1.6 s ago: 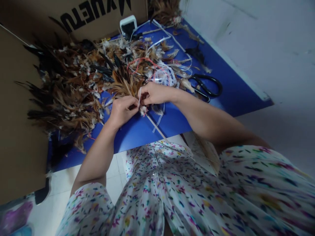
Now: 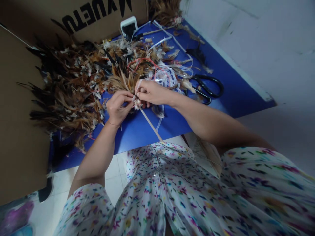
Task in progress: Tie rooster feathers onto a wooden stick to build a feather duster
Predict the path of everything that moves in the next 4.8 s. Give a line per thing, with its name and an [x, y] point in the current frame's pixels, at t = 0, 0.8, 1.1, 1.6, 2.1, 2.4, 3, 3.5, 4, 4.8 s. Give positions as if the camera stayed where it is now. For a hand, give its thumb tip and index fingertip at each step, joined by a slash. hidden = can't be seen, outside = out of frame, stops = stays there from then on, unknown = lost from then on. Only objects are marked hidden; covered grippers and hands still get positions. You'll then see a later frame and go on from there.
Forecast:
left hand: [136, 100]/[131, 102] [135, 99]/[133, 101] [136, 99]/[133, 102] [137, 99]/[132, 103] [137, 99]/[133, 103] [137, 100]/[134, 103] [137, 100]/[133, 103] [138, 100]/[133, 103] [137, 103]/[130, 103] [128, 98]/[118, 97]

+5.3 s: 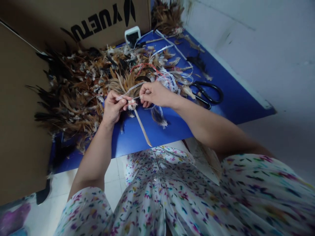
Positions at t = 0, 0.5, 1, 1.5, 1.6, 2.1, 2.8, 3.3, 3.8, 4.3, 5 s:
feather duster on wooden stick: [125, 86] [127, 88] [129, 90] stops
white plastic binding string: [133, 94] [135, 99] [135, 104] [138, 106] [139, 106] [139, 105] [138, 106] [142, 103] [142, 99] [153, 91] [140, 107]
left hand: [127, 101]/[118, 100] [129, 100]/[120, 100] [139, 104]/[127, 102] [143, 105]/[136, 105] [143, 106]/[137, 106] [142, 106]/[139, 108] [140, 107]/[138, 107] [142, 106]/[138, 107] stops
right hand: [140, 100]/[141, 98] [143, 101]/[144, 101] [138, 105]/[139, 102] [139, 106]/[139, 103] [139, 106]/[139, 103] [141, 108]/[138, 102] [138, 107]/[140, 107] [137, 97]/[143, 97] [137, 94]/[143, 91] [162, 64]/[170, 63] [144, 107]/[139, 105]

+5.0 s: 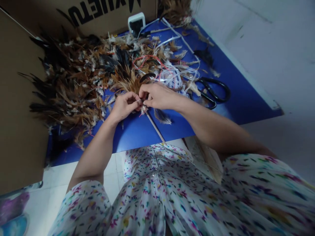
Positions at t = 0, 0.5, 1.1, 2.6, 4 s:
left hand: [145, 102]/[139, 102] [144, 101]/[138, 101] [143, 104]/[134, 99] [140, 100]/[142, 102] [138, 103]/[140, 103]

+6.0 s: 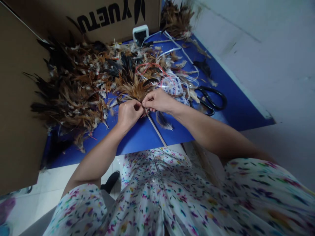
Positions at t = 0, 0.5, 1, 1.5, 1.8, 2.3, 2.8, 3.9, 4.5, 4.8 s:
right hand: [144, 105]/[142, 106] [144, 107]/[141, 107] [146, 107]/[142, 107] [149, 107]/[146, 108] [151, 106]/[148, 108] [150, 108]/[147, 108] [150, 106]/[146, 106] [147, 105]/[145, 105] [148, 104]/[145, 104] [150, 103]/[146, 104]

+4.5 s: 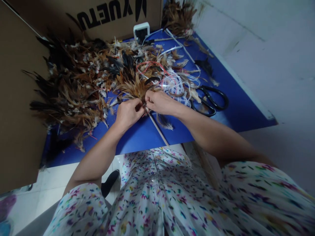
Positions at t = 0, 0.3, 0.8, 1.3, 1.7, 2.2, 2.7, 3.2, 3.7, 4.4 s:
feather duster on wooden stick: [136, 89] [137, 90] [137, 90] [137, 90] [137, 90] [138, 91] [132, 82] [126, 63] [107, 54] [112, 54]
large black-handled scissors: [207, 99] [207, 99] [207, 99] [207, 99] [207, 99] [207, 99] [207, 99] [207, 99] [207, 99] [199, 97]
white plastic binding string: [145, 105] [147, 107] [147, 108] [147, 108] [146, 107] [143, 107] [142, 100] [135, 97] [137, 100] [139, 104]
left hand: [142, 108]/[142, 109] [142, 108]/[142, 110] [141, 109]/[141, 111] [140, 110]/[139, 111] [141, 110]/[141, 110] [134, 105]/[138, 105] [140, 93]/[139, 105] [137, 92]/[135, 99] [124, 83]/[122, 92] [124, 81]/[120, 91]
right hand: [149, 103]/[145, 103] [151, 103]/[147, 104] [154, 107]/[150, 109] [155, 106]/[152, 108] [152, 106]/[151, 108] [147, 111]/[152, 112] [143, 102]/[147, 105] [137, 108]/[137, 107] [148, 99]/[148, 99] [208, 107]/[205, 92]

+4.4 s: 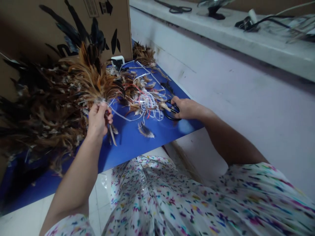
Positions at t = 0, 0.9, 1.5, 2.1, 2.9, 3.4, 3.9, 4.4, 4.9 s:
feather duster on wooden stick: [96, 80] [99, 80] [97, 78] [104, 72] [112, 75] [114, 74] [116, 76] [120, 77] [125, 80]
large black-handled scissors: [168, 108] [178, 79] [176, 96] [150, 114] [149, 112] [149, 112] [148, 113] [146, 113] [145, 113]
white plastic binding string: [123, 117] [122, 118] [122, 117] [121, 113] [124, 115] [124, 111] [125, 112] [126, 117] [129, 119]
left hand: [108, 100]/[105, 108] [109, 100]/[105, 107] [102, 100]/[104, 107] [108, 103]/[111, 104] [112, 105]/[110, 113] [113, 107]/[111, 113] [114, 107]/[112, 114] [117, 108]/[112, 116] [120, 111]/[116, 117]
right hand: [176, 115]/[172, 105] [184, 80]/[186, 67] [184, 111]/[174, 96] [152, 126]/[150, 111] [154, 115]/[150, 106] [152, 117]/[150, 108] [152, 118]/[150, 108] [150, 118]/[148, 109] [147, 118]/[146, 110]

